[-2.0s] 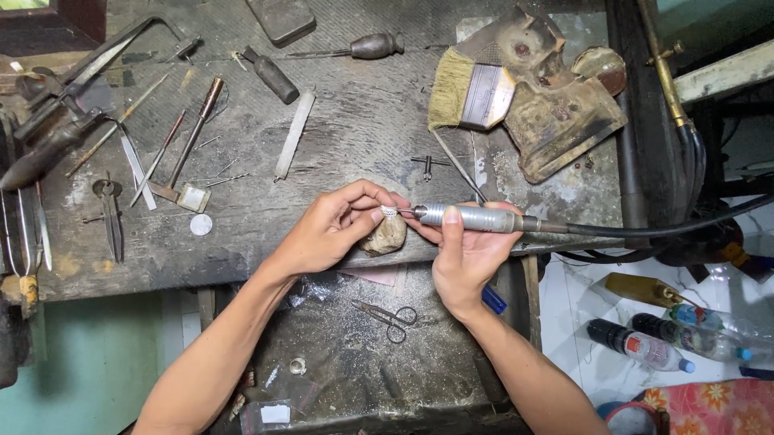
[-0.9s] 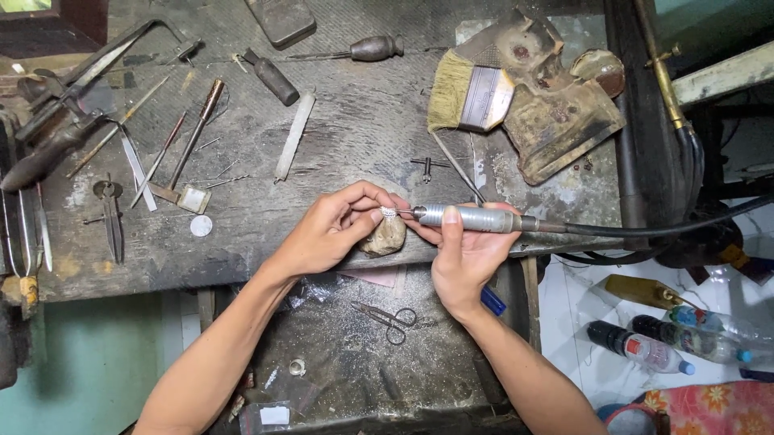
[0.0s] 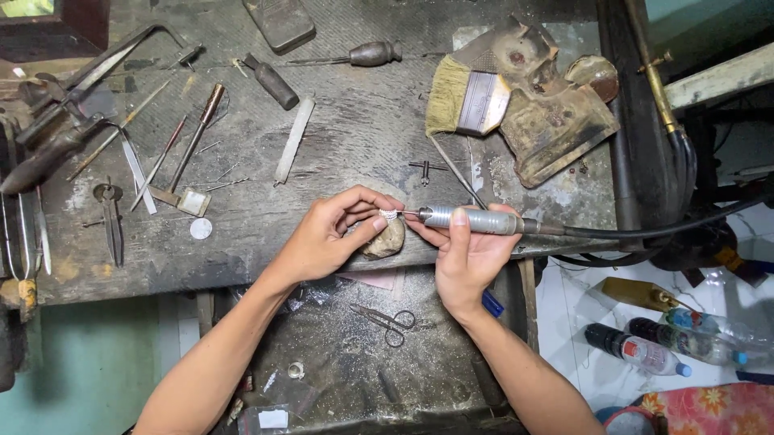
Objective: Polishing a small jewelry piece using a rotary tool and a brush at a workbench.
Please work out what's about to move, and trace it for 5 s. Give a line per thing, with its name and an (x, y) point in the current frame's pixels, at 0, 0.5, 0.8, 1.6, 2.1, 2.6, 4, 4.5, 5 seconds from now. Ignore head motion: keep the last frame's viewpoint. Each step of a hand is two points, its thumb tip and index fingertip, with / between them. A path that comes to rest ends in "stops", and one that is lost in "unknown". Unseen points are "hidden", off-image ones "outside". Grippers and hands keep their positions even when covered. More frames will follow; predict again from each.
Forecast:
small silver ring: (388, 215) (387, 213) (388, 213) (387, 214) (386, 213) (380, 208) (370, 201) stops
silver rotary tool handpiece: (476, 221) (476, 219) (476, 219) (476, 220) (476, 219) (551, 135) (549, 74) stops
needle file with red handle: (460, 175) (460, 175) (460, 175) (460, 175) (460, 175) (460, 175) (422, 159) (337, 82) (330, 94)
small black chuck key: (426, 169) (426, 169) (426, 169) (426, 169) (426, 169) (426, 169) (417, 164) (304, 66) (318, 63)
left hand: (386, 224)/(394, 207) (386, 224)/(392, 206) (387, 224)/(391, 206) (386, 224)/(391, 204) (386, 225)/(391, 202) (383, 221)/(380, 190) (377, 218)/(367, 179) stops
right hand: (461, 216)/(490, 208) (462, 214)/(491, 203) (461, 213)/(491, 204) (460, 214)/(489, 203) (463, 211)/(491, 203) (554, 121)/(548, 125) (422, 181)/(431, 173) (357, 110)/(340, 86) (446, 120)/(471, 69)

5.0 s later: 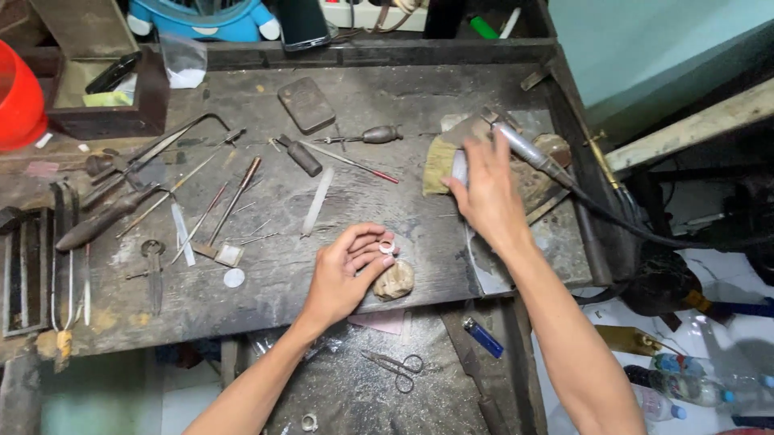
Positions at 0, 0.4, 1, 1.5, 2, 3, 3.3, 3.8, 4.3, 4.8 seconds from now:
small silver ring: (387, 247) (358, 300) (394, 373) (362, 346) (360, 352) (356, 364) (363, 371) (367, 376) stops
wide brush with yellow bristles: (447, 167) (440, 190) (436, 253) (425, 322) (411, 353) (426, 324) (405, 317) (368, 306) (334, 295) (315, 332)
left hand: (392, 260)/(384, 230) (369, 306)/(357, 303) (400, 384)/(399, 367) (371, 352)/(367, 345) (346, 356)/(352, 357) (366, 374)/(364, 354) (377, 382)/(374, 364) (378, 385)/(371, 370) (377, 383)/(376, 373) (377, 385)/(380, 375)
right hand: (444, 181)/(460, 142) (437, 192)/(443, 171) (476, 252)/(425, 264) (457, 339)/(421, 321) (412, 360)/(421, 353) (455, 322)/(432, 303) (441, 226)/(438, 204) (387, 295)/(338, 273) (370, 296)/(340, 298) (354, 313)/(334, 323)

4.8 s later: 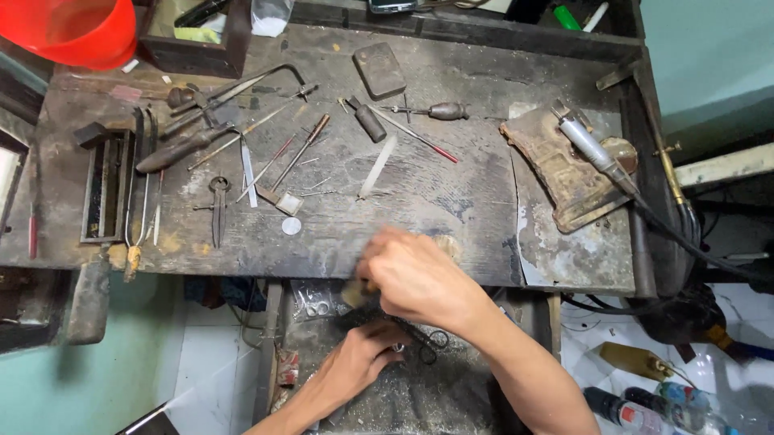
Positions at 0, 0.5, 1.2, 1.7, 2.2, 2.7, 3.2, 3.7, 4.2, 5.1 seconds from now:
small silver ring: (398, 347) (402, 346) (399, 347) (396, 348) (399, 347) (404, 348) (400, 348) (397, 347) (398, 346) (400, 323)
wide brush with yellow bristles: (360, 291) (380, 289) (473, 298) (460, 232) (458, 268) (479, 275) (439, 256) (402, 238) (390, 270) (458, 312)
left hand: (405, 353)/(409, 344) (407, 360)/(408, 343) (387, 337)/(380, 339) (405, 358)/(405, 343) (409, 358)/(410, 341) (413, 358)/(414, 343) (411, 360)/(410, 342) (408, 356)/(404, 345) (406, 356)/(406, 344) (402, 331)/(401, 317)
right hand: (402, 279)/(381, 285) (404, 300)/(377, 289) (470, 312)/(482, 300) (468, 235)/(445, 225) (504, 294)/(446, 271) (501, 312)/(459, 280) (475, 207)/(470, 200) (428, 267)/(390, 241) (414, 282)/(382, 277) (454, 325)/(459, 314)

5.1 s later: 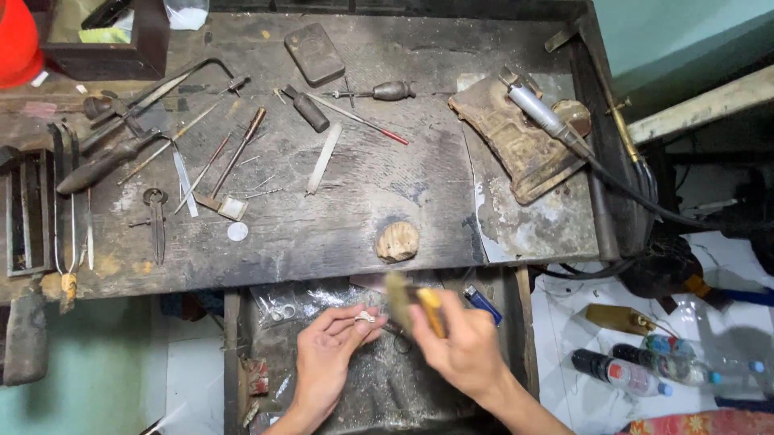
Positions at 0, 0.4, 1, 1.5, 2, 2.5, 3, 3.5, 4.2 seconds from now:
small silver ring: (365, 317) (357, 308) (403, 234) (396, 255) stops
wide brush with yellow bristles: (412, 302) (450, 243) (422, 130) stops
left hand: (367, 325)/(367, 310) (362, 319)/(359, 299) (401, 243)/(396, 230) (402, 268)/(395, 259) (398, 267)/(395, 263) (397, 266)/(395, 262) (398, 267)/(392, 265) stops
right hand: (416, 314)/(420, 302) (451, 259)/(471, 234) (412, 238)/(414, 243) (402, 264)/(404, 253) (403, 264)/(406, 253) (403, 263)/(407, 253) (404, 266)/(403, 257) (405, 265)/(404, 259) (406, 267)/(406, 263)

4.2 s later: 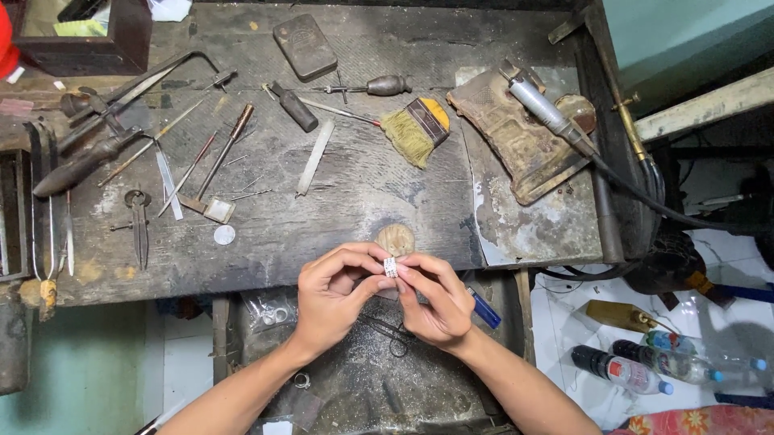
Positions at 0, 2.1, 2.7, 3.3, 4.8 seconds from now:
left hand: (394, 276)/(381, 272) (394, 276)/(381, 274) (384, 274)/(378, 248) (384, 270)/(386, 250) (392, 277)/(389, 254)

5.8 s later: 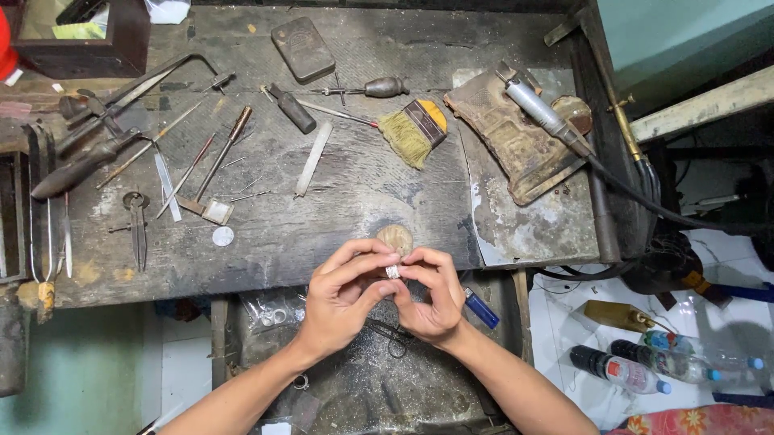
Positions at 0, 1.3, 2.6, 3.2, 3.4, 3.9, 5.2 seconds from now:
left hand: (393, 280)/(396, 258) (395, 284)/(383, 245) (392, 282)/(391, 256) (388, 277)/(397, 261) (388, 277)/(395, 258) stops

